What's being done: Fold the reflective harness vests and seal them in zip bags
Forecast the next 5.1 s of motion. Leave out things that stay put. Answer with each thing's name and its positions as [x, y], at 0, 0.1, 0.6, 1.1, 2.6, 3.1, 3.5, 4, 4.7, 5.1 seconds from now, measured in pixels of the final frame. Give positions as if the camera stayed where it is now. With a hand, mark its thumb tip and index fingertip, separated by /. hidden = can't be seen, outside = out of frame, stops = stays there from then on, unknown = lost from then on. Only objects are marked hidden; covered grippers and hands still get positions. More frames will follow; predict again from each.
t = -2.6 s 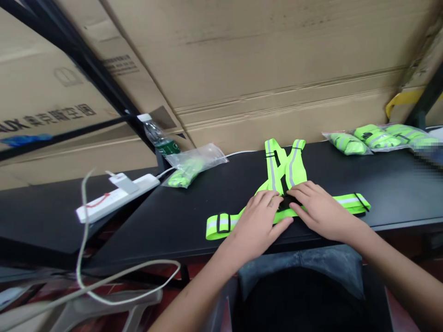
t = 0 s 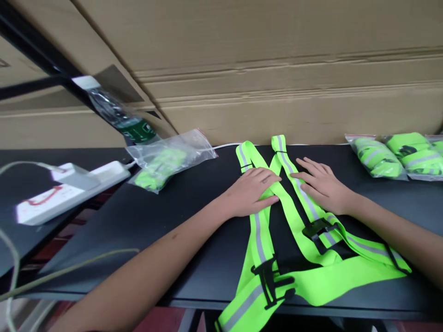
neon green reflective harness vest: [294, 226] [291, 222] [282, 220] [281, 222] [284, 197] [281, 195] [287, 194] [288, 202] [290, 206] [287, 212]
left hand: [278, 198]/[280, 184] [275, 194]/[280, 184] [268, 191]/[277, 177] [265, 175]/[269, 171] [265, 238]/[257, 189] [270, 232]/[268, 194] [266, 235]/[271, 211] [279, 239]/[277, 217] [273, 239]/[277, 220] [284, 244]/[288, 218]
right hand: [301, 187]/[290, 177] [299, 188]/[293, 177] [290, 205]/[274, 182] [291, 204]/[278, 179] [305, 226]/[294, 188] [301, 238]/[290, 225] [302, 272]/[284, 236] [322, 233]/[304, 221] [325, 224]/[311, 211] [315, 233]/[305, 214]

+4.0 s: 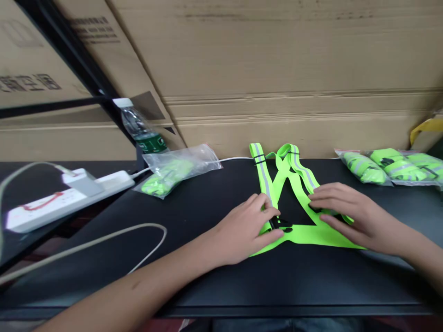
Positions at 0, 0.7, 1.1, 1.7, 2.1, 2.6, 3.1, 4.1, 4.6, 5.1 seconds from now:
neon green reflective harness vest: [291, 198] [293, 205] [291, 207] [288, 206] [287, 207] [288, 207] [286, 205] [291, 214] stops
left hand: [285, 233]/[281, 217] [279, 235]/[281, 221] [290, 236]/[292, 216] [289, 233]/[292, 216] [289, 234]/[293, 219] [291, 236]/[293, 220] [295, 240]/[289, 212] [272, 256]/[275, 264] [302, 262]/[302, 213] [309, 255]/[297, 223]
right hand: [324, 222]/[307, 213] [326, 218]/[312, 210] [318, 223]/[307, 207] [313, 221]/[305, 207] [313, 223]/[305, 209] [310, 228]/[302, 213] [298, 246]/[290, 215] [316, 256]/[314, 256] [364, 264]/[353, 226] [359, 256]/[351, 236]

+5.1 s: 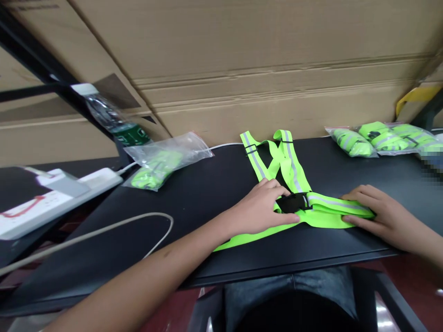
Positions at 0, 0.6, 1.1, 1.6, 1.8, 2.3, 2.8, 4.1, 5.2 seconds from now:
neon green reflective harness vest: [287, 189] [290, 195] [287, 191] [287, 192] [287, 191] [289, 189] [281, 188] [285, 193] [294, 178]
left hand: [302, 223]/[290, 198] [298, 232]/[296, 208] [291, 231]/[306, 201] [298, 228]/[305, 211] [299, 230]/[296, 222] [292, 228]/[301, 220] [291, 233]/[290, 229] [248, 215]/[231, 210] [322, 198]/[325, 188]
right hand: [345, 219]/[339, 204] [342, 232]/[334, 207] [335, 232]/[321, 226] [357, 214]/[362, 205] [359, 214]/[373, 218] [346, 183]/[364, 171] [299, 217]/[294, 216] [282, 260]/[292, 220] [277, 259]/[288, 221]

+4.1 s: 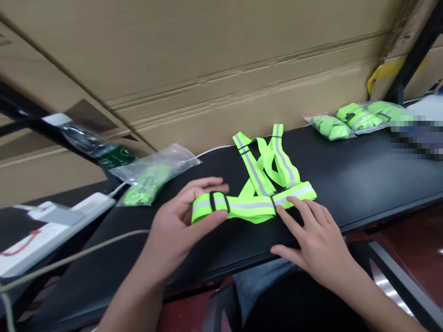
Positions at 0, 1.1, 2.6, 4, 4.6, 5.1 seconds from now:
neon green reflective harness vest: [267, 184] [274, 169] [270, 167] stops
left hand: [230, 209]/[216, 208] [302, 183]/[303, 173] [267, 185]/[263, 167] [271, 155]/[269, 149] [263, 157]/[266, 153] [272, 158]/[269, 151]
right hand: [273, 244]/[278, 208] [268, 244]/[275, 209] [283, 177]/[291, 184] [282, 182]/[272, 180] stops

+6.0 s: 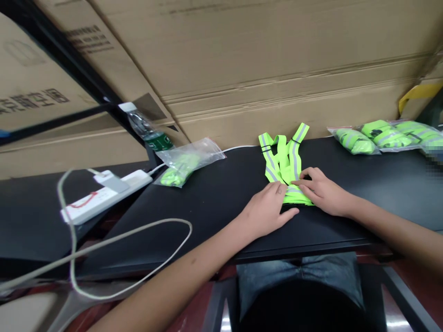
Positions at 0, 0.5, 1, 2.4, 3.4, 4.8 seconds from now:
neon green reflective harness vest: [287, 171] [289, 172] [289, 170] [290, 168] [294, 161] [293, 160]
left hand: [295, 210]/[287, 194] [296, 209]/[291, 194] [289, 179]/[285, 190] [278, 195]/[287, 175] [277, 183]/[283, 176] [286, 167]/[282, 166]
right hand: [300, 187]/[291, 186] [303, 217]/[296, 194] [297, 186]/[297, 185] [294, 192]/[293, 181] [292, 183]/[293, 178] [299, 160]/[303, 161]

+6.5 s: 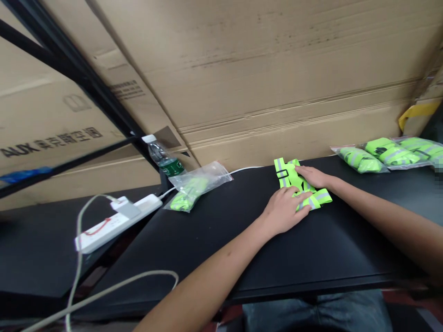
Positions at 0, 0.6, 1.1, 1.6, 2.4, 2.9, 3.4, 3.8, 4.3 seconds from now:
left hand: [310, 206]/[311, 194] [313, 208]/[310, 197] [314, 210]/[309, 195] [320, 207]/[310, 196] stops
right hand: [294, 169]/[289, 169] [293, 178]/[290, 179] [294, 178]/[293, 173] [298, 173]/[299, 166] [300, 166]/[295, 159] [302, 166]/[301, 157] [301, 169]/[303, 175] [305, 177]/[300, 173] [314, 192]/[304, 186]

